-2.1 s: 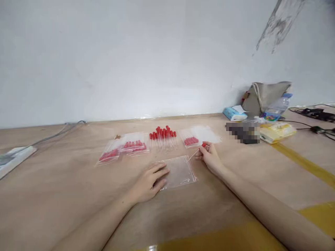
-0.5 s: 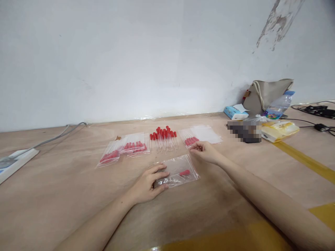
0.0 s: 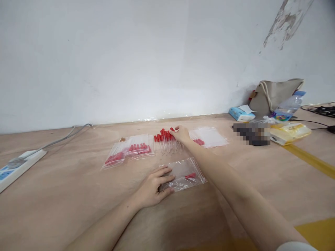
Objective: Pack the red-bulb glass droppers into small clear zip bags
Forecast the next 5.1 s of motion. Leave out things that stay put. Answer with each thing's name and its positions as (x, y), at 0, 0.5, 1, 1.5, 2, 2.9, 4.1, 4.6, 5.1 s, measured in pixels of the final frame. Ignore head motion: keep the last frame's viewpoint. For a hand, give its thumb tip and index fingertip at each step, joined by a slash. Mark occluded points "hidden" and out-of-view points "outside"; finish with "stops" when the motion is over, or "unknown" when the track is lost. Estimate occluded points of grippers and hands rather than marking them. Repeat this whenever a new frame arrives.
red-bulb glass dropper: (174, 134) (187, 132) (207, 156) (186, 171) (184, 176) hidden hidden hidden hidden
red-bulb glass dropper: hidden hidden hidden hidden hidden (188, 135) (185, 173) stops
left hand: (173, 190)/(176, 176) (172, 189)/(177, 176) (171, 188)/(175, 170) (172, 187)/(175, 169) (172, 189)/(177, 174) (173, 190)/(178, 175) (172, 188)/(175, 167) (173, 188)/(179, 177) (172, 189)/(179, 176)
right hand: (171, 131)/(175, 130) (188, 128)/(188, 126) (211, 150)/(213, 150) (197, 170)/(194, 168) (198, 156)/(197, 158) (186, 138)/(188, 128) (196, 169)/(189, 170) (184, 141)/(184, 139) unknown

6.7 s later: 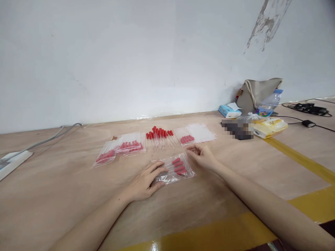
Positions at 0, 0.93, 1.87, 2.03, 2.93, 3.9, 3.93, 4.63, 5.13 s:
clear zip bag: (174, 169) (172, 168) (172, 167) (172, 167) (172, 167) (190, 133) (189, 134) (186, 135) (186, 135)
red-bulb glass dropper: hidden hidden (196, 154) (193, 154) (175, 168) hidden hidden hidden hidden
left hand: (163, 182)/(168, 171) (165, 183)/(173, 169) (163, 182)/(171, 171) (163, 182)/(171, 171) (163, 182)/(172, 170) (163, 182)/(168, 163) (163, 182)/(168, 163) (164, 183)/(170, 168) (163, 178)/(161, 156)

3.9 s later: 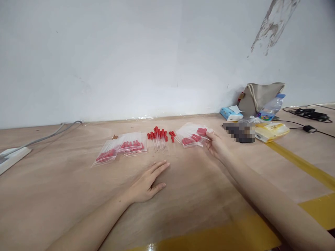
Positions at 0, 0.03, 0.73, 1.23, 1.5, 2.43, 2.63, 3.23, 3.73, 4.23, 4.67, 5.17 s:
clear zip bag: hidden hidden hidden (201, 119) (167, 173) (167, 173) (169, 173) (169, 170) stops
red-bulb glass dropper: hidden hidden hidden hidden (174, 143) (176, 141) (188, 144) (183, 159) (177, 170) (174, 172) (173, 176) (173, 176)
left hand: (163, 183)/(169, 164) (163, 183)/(169, 164) (164, 185)/(170, 169) (164, 179)/(162, 157) (155, 179)/(155, 157) (160, 178)/(164, 167) (161, 180)/(164, 163) (161, 180)/(162, 164) (162, 185)/(165, 164) (161, 184)/(164, 166) (160, 186)/(165, 173) (161, 186)/(166, 173)

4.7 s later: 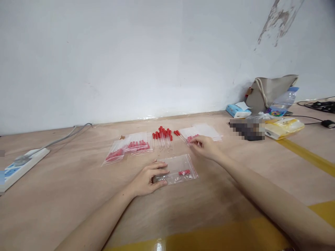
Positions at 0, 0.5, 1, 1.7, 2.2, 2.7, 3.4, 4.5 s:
red-bulb glass dropper: (181, 137) (181, 137) (178, 139) (199, 143) (190, 158) (179, 170) hidden hidden
red-bulb glass dropper: hidden hidden hidden hidden hidden hidden (177, 137) (190, 160)
left hand: (167, 184)/(171, 171) (167, 184)/(172, 171) (168, 184)/(172, 171) (168, 183)/(172, 171) (167, 182)/(170, 164) (167, 183)/(171, 165) (168, 184)/(173, 170) (167, 183)/(170, 162)
right hand: (192, 145)/(189, 145) (180, 140)/(185, 140) (175, 138)/(179, 136) (195, 140)/(200, 129) (195, 157)/(197, 155) (192, 166)/(188, 167) (177, 139)/(177, 132) (198, 157)/(198, 156)

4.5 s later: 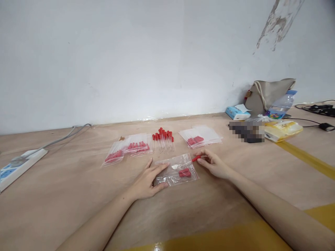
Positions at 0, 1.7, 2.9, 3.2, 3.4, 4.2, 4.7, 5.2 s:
red-bulb glass dropper: hidden (178, 139) (198, 153) (187, 162) (181, 165) (179, 165) (174, 164) (174, 164)
red-bulb glass dropper: hidden (176, 143) (176, 143) (176, 143) (176, 143) (176, 143) (176, 143) (181, 138)
left hand: (167, 185)/(170, 164) (168, 185)/(174, 173) (167, 184)/(171, 166) (168, 184)/(171, 165) (168, 184)/(171, 165) (167, 184)/(173, 169) stops
right hand: (198, 159)/(198, 157) (178, 143)/(177, 141) (198, 150)/(200, 147) (192, 161)/(192, 155) (187, 162)/(189, 161) (185, 166)/(183, 165) (181, 143)/(179, 143) (178, 137)/(178, 131)

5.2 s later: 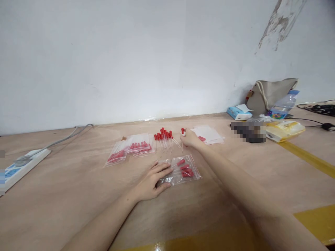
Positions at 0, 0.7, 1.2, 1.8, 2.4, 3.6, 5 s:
clear zip bag: (179, 170) (178, 170) (178, 170) (178, 170) (179, 170) hidden (196, 140)
red-bulb glass dropper: (183, 138) (205, 149) (199, 153) (187, 162) hidden hidden hidden
right hand: (180, 138)/(180, 131) (203, 148)/(212, 140) (199, 150)/(204, 147) (191, 162)/(191, 160) (189, 154)/(189, 156) unknown

